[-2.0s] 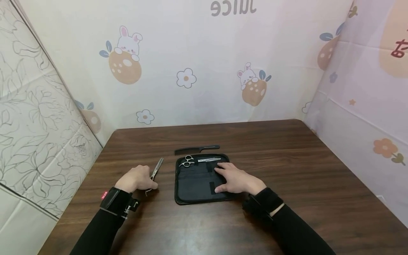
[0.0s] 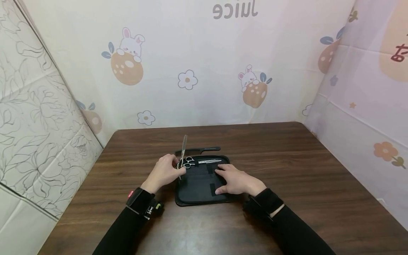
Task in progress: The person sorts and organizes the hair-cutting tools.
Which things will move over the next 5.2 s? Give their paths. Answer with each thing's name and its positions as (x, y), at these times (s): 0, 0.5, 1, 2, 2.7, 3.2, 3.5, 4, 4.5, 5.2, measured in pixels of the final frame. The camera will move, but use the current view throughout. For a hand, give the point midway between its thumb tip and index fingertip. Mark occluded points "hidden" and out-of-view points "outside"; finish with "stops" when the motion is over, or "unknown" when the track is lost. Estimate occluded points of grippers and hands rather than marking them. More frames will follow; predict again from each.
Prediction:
silver hair-cutting scissors: (182, 158) (190, 157) (195, 158) (205, 156) (210, 156) (212, 155) (214, 154) (213, 158) (212, 162) (217, 160)
left hand: (187, 167) (195, 166) (200, 168) (210, 168) (215, 169) (216, 168) (212, 167) (203, 173) (199, 180) (200, 180)

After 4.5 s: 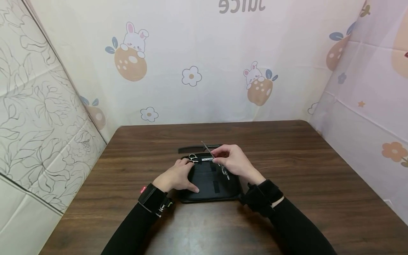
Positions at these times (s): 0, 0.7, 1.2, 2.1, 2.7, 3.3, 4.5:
silver hair-cutting scissors: (216, 160) (220, 158) (222, 162) (227, 163) (231, 163) (230, 163) (222, 165)
right hand: (218, 158) (225, 159) (228, 163) (235, 164) (239, 163) (238, 164) (230, 165)

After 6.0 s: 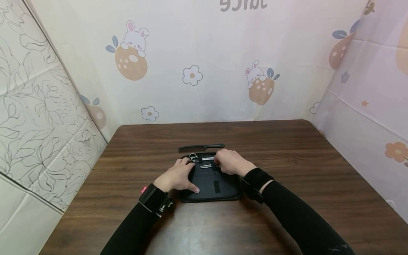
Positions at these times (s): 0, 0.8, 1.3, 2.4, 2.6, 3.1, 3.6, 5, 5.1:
right hand: (224, 166) (233, 162) (235, 164) (235, 164) (234, 164) (233, 164) (231, 165) (228, 165) (228, 165)

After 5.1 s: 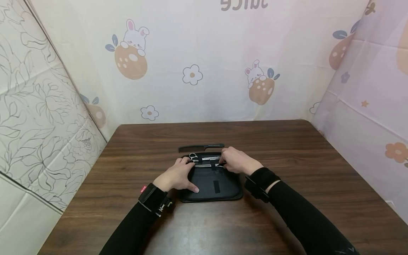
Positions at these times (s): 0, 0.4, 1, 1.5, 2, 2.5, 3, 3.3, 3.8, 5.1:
right hand: (229, 165) (227, 165) (224, 165) (222, 166) (221, 166) (221, 166) (219, 156) (219, 147) (220, 144) (224, 149)

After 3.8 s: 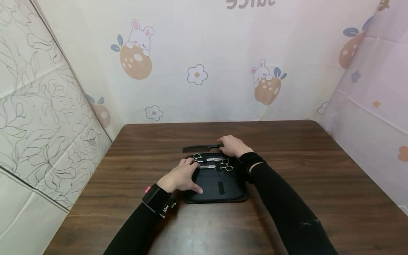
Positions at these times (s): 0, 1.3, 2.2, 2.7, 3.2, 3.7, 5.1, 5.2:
black comb: (205, 147) (208, 149) (212, 145) (210, 146) (210, 147) (210, 151) (211, 165) (211, 165)
left hand: (208, 179) (208, 178) (207, 179) (208, 178) (208, 178) (209, 174) (209, 169) (207, 169)
right hand: (225, 145) (229, 150) (235, 150) (234, 153) (235, 157) (237, 161) (231, 169) (232, 170)

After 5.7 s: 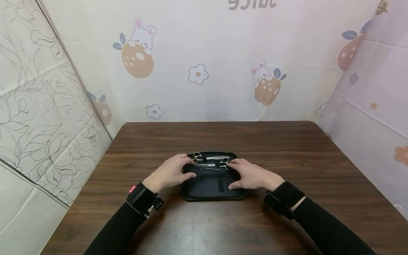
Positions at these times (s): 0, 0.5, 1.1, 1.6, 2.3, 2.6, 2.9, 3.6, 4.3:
black comb: (201, 169) (193, 175) (191, 181) (192, 184) (195, 186) (196, 185) (197, 186) (202, 187) (205, 187)
left hand: (200, 171) (193, 177) (192, 183) (192, 187) (196, 190) (198, 190) (199, 190) (203, 190) (205, 191)

